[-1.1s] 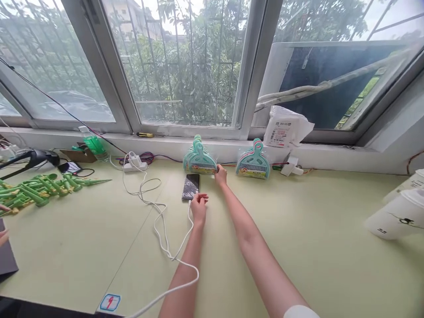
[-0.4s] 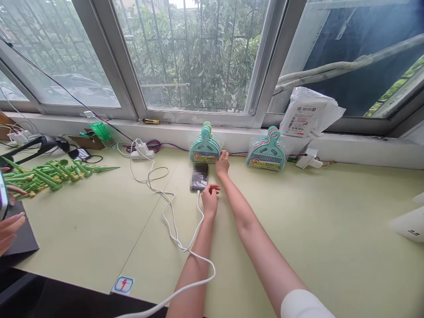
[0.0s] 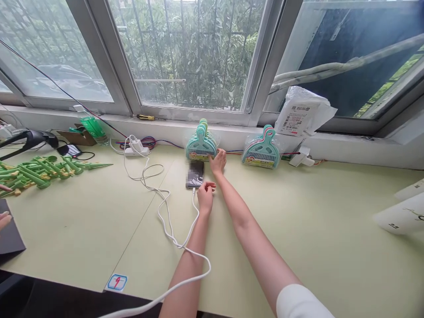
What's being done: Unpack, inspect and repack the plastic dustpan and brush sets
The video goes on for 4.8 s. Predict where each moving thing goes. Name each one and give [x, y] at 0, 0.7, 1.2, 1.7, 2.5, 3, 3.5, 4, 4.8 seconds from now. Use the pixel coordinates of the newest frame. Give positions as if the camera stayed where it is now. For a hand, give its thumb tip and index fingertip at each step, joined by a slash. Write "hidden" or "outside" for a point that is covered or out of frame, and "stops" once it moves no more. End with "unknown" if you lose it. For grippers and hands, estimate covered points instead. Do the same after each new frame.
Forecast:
teal plastic dustpan: [262, 150] [262, 150] [262, 150] [263, 148] [266, 194] [254, 188] [228, 175] [231, 176] [232, 177]
teal brush with blue bristles: [262, 153] [262, 153] [262, 153] [263, 151] [267, 195] [255, 188] [229, 175] [233, 177] [233, 178]
clear plastic bag: [261, 155] [261, 155] [261, 155] [262, 152] [269, 204] [261, 196] [235, 179] [237, 181] [238, 182]
colorful label card: [259, 162] [259, 162] [259, 162] [262, 161] [273, 211] [265, 201] [240, 184] [243, 186] [243, 187]
bagged pink dustpan set: hidden hidden hidden hidden [277, 156] [277, 156] [264, 152] [264, 147] [262, 146]
left hand: [211, 188]/[215, 185] [211, 187]/[216, 185] [211, 186]/[216, 184] [213, 186]/[217, 184] [258, 195]/[253, 189] [244, 192]/[240, 185] [224, 182]/[223, 180] [229, 182]/[223, 178] [230, 182]/[224, 176]
right hand: [212, 153]/[218, 149] [214, 147]/[217, 150] [226, 148]/[231, 147] [278, 162]/[280, 161] [286, 193]/[285, 190] [282, 199]/[273, 197] [264, 175]/[260, 167] [265, 166]/[260, 160] [264, 165]/[259, 162]

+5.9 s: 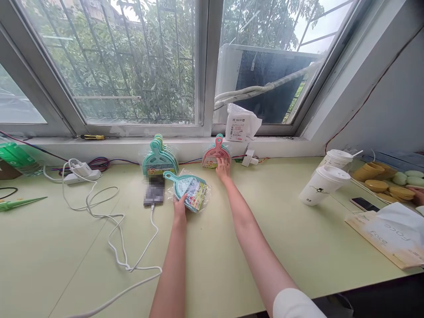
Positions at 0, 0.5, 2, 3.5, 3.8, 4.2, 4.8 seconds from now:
teal plastic dustpan: [189, 190] [192, 190] [235, 193] [225, 202] [228, 205] [217, 208] [217, 214]
teal brush with blue bristles: [190, 190] [194, 190] [234, 192] [222, 209] [224, 212] [245, 207] [257, 214]
clear plastic bag: [193, 193] [196, 194] [187, 188] [181, 194] stops
colorful label card: [198, 196] [202, 198] [245, 201] [284, 204] stops
left hand: [187, 194]/[182, 190] [191, 193]/[188, 189] [184, 195]/[185, 193] [216, 205]/[216, 197] [219, 209]/[218, 197] [203, 201]/[204, 194] [200, 203]/[201, 204]
right hand: [220, 167]/[217, 158] [208, 194]/[206, 198] [246, 199]/[248, 194] [231, 204]/[230, 199] [231, 203]/[229, 202] [254, 195]/[249, 200] [251, 205]/[253, 204]

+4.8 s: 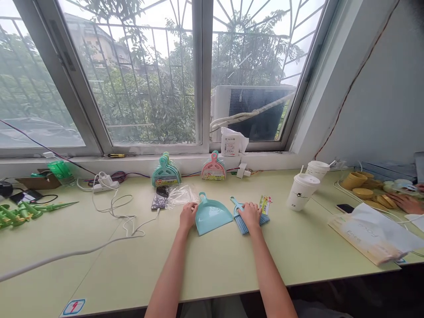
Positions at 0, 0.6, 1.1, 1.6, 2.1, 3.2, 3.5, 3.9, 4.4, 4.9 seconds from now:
teal plastic dustpan: [211, 215] [230, 218] [226, 213] [227, 217] [207, 204] [204, 202] [212, 202] [211, 200] [213, 200] [220, 203]
teal brush with blue bristles: [246, 216] [230, 215] [226, 212] [225, 217] [207, 203] [203, 202] [210, 201] [210, 200] [212, 199] [218, 202]
colorful label card: [265, 204] [265, 204] [265, 204] [265, 204] [264, 202] [236, 208] [218, 206] [216, 205] [217, 204] [223, 205]
left hand: [197, 205]/[199, 207] [216, 215]/[214, 223] [206, 214]/[214, 211] [209, 209]/[210, 201] [204, 204]/[200, 201] [199, 202]/[195, 197] [209, 203]/[205, 199] [210, 207]/[205, 199] [208, 203]/[205, 196] [199, 206]/[197, 207]
right hand: [241, 209]/[243, 208] [223, 209]/[222, 209] [219, 213]/[217, 211] [220, 209]/[221, 208] [253, 206]/[253, 200] [236, 201]/[237, 202] [208, 209]/[213, 199] [210, 208]/[215, 200] [217, 207]/[218, 204] [225, 207]/[226, 204]

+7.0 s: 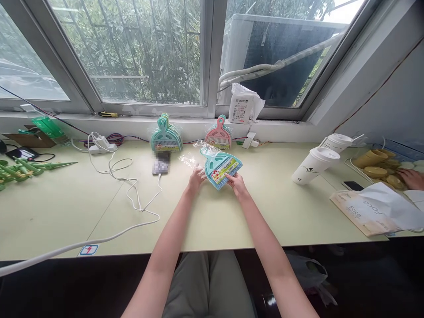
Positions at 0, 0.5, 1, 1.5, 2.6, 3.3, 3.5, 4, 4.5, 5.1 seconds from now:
teal plastic dustpan: [221, 168] [219, 168] [216, 167] [220, 163] [215, 163] [208, 173] [210, 168] [213, 166] [205, 172] [219, 163]
teal brush with blue bristles: [219, 165] [217, 165] [216, 165] [220, 162] [215, 163] [210, 171] [211, 166] [213, 164] [204, 170] [219, 162]
clear plastic bag: [197, 158] [206, 159] [205, 159] [207, 158] [206, 160] [198, 175] [199, 169] [205, 163] [204, 167] [215, 159]
colorful label card: [225, 170] [222, 170] [220, 173] [225, 168] [219, 171] [220, 174] [218, 169] [220, 172] [212, 179] [221, 172]
left hand: [202, 169]/[200, 162] [211, 173]/[213, 168] [209, 170]/[211, 166] [212, 169]/[206, 162] [209, 174]/[212, 170] [214, 178]/[220, 166] [211, 174]/[207, 161] [186, 167]/[207, 163] unknown
right hand: [225, 174]/[227, 171] [224, 174]/[226, 170] [221, 176]/[222, 171] [224, 173]/[226, 168] [217, 175]/[219, 171] [215, 179]/[215, 172] [214, 178]/[214, 174] [220, 175]/[218, 172] [214, 180]/[210, 176] [230, 168]/[228, 169]

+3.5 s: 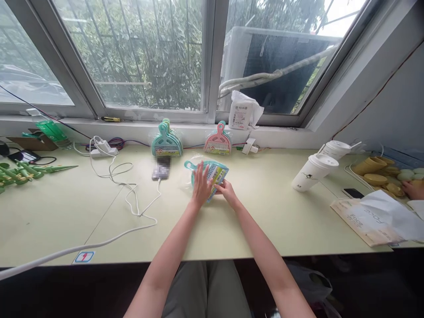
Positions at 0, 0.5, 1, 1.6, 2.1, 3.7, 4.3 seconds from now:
teal plastic dustpan: [210, 175] [213, 173] [204, 179] [219, 170] [219, 168] [214, 173] [217, 170]
teal brush with blue bristles: [211, 173] [213, 172] [204, 177] [219, 169] [219, 167] [214, 171] [217, 168]
clear plastic bag: [199, 176] [205, 170] [204, 175] [215, 166] [214, 165] [211, 174] [216, 174]
colorful label card: [218, 177] [220, 179] [212, 187] [221, 180] [221, 178] [218, 178] [221, 175]
left hand: [211, 181]/[207, 168] [186, 173]/[208, 170] unknown
right hand: [214, 185]/[214, 182] [220, 182]/[218, 179] [214, 188]/[210, 184] [230, 176]/[228, 176] [232, 176]/[231, 173] [219, 182]/[219, 179] [221, 181]/[222, 178]

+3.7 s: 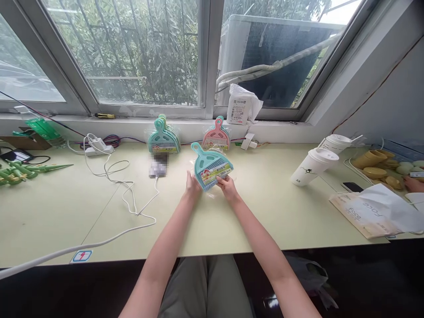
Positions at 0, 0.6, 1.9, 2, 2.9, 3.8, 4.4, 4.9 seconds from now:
teal plastic dustpan: [211, 168] [215, 165] [213, 173] [214, 172] [210, 166] [174, 147] [159, 146] [159, 144]
teal brush with blue bristles: [211, 166] [214, 163] [213, 171] [214, 170] [210, 167] [174, 148] [159, 147] [159, 145]
clear plastic bag: [209, 170] [214, 169] [211, 173] [212, 173] [209, 169] [174, 150] [158, 149] [159, 147]
colorful label card: [216, 173] [218, 170] [214, 179] [216, 177] [209, 175] [175, 154] [159, 153] [159, 152]
smartphone with white cable: [158, 166] [158, 166] [158, 166] [158, 166] [158, 166] [153, 170] stops
right hand: [217, 177]/[216, 174] [218, 176]/[220, 173] [226, 176]/[229, 169] [229, 175]/[231, 169] [218, 180]/[220, 174] [184, 157]/[186, 154] [170, 156]/[173, 151] [170, 154]/[176, 148]

